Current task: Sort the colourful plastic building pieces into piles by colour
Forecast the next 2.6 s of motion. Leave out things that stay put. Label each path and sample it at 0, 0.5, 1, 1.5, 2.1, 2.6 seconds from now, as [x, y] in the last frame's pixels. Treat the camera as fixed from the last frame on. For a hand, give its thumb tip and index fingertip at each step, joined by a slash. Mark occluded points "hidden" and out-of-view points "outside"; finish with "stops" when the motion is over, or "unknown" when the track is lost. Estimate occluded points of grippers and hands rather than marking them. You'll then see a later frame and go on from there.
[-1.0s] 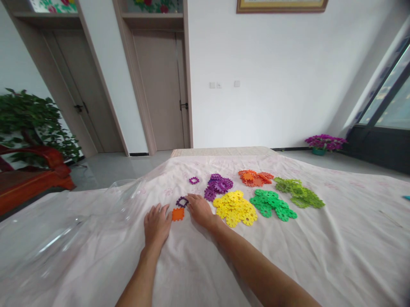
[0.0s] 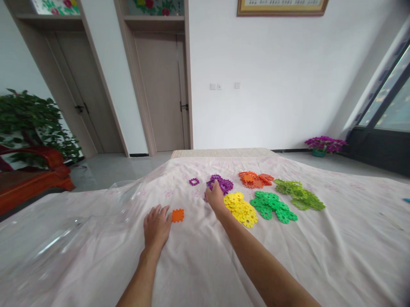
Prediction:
purple square frame piece: [194, 182] [194, 182] [194, 182] [194, 182] [194, 182] [205, 180]
orange square piece: [178, 216] [176, 216] [222, 183] hidden hidden hidden
left hand: [170, 213]/[168, 207] [170, 213]/[168, 207] [169, 215]/[168, 207] [169, 215]/[168, 207] [193, 190]/[188, 183] [209, 196]/[204, 184]
right hand: [206, 186]/[207, 181] [179, 221]/[182, 217] [229, 183]/[227, 189] [254, 193]/[250, 187] [251, 204]/[248, 196] [249, 203]/[245, 198]

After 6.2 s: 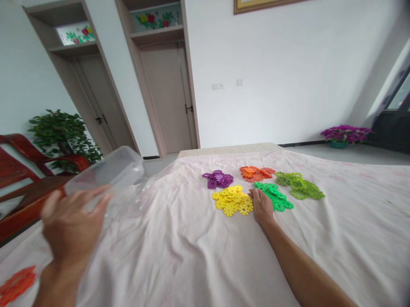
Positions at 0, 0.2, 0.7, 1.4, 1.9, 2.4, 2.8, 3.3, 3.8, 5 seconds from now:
plain clear plastic box: [106, 177] [195, 209] [210, 213] [207, 206] [210, 214] [208, 212] [207, 210] [204, 209] [203, 209] [195, 202]
bunch of green flower pieces: [277, 198] [277, 198] [277, 198] [277, 198] [277, 198] [277, 198] [269, 192] [268, 196] [266, 194] [269, 199]
left hand: [125, 198]/[124, 190] [184, 206]/[190, 206] [205, 223]/[203, 205] [191, 207]/[179, 197] [193, 207]/[181, 196] [197, 210]/[182, 191] [199, 210]/[179, 192] [196, 207]/[181, 191] [195, 208]/[182, 192] [197, 209]/[178, 191]
right hand: [255, 190]/[249, 192] [254, 191]/[249, 191] [229, 211]/[222, 203] [243, 194]/[239, 195] [247, 194]/[245, 198] [260, 195]/[268, 188] [271, 194]/[269, 192] [273, 189]/[272, 187] [267, 190]/[267, 186] [212, 196]/[206, 194]

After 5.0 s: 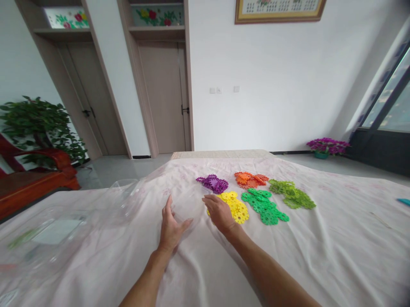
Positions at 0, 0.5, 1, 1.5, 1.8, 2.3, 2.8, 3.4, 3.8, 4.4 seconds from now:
plain clear plastic box: [189, 210] [186, 209] [175, 190] [131, 197] [123, 197] [128, 200] stops
clear plastic box with white label: hidden hidden hidden hidden hidden [115, 204] [116, 193] [186, 215] [197, 229] [187, 219]
left hand: [190, 217]/[170, 196] [185, 212]/[168, 196] [182, 202]/[165, 187] [130, 206]/[134, 195] [112, 211]/[116, 204] [116, 209]/[120, 203] [109, 208]/[116, 198] [158, 237]/[176, 225] [182, 246]/[190, 228] [172, 201]/[176, 192]
right hand: [208, 203]/[201, 200] [216, 214]/[206, 210] [209, 225]/[205, 230] [209, 225]/[206, 232] [209, 225]/[206, 232] [209, 225]/[206, 233] [210, 225]/[207, 233] [217, 217]/[216, 201] [213, 220]/[208, 215] [207, 229]/[204, 223]

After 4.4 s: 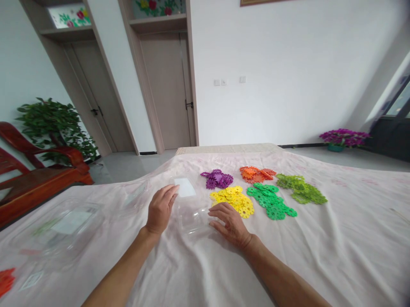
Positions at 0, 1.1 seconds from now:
left hand: [175, 196]/[179, 187] [174, 203]/[176, 201]
right hand: [211, 223]/[208, 217] [228, 196]/[231, 185]

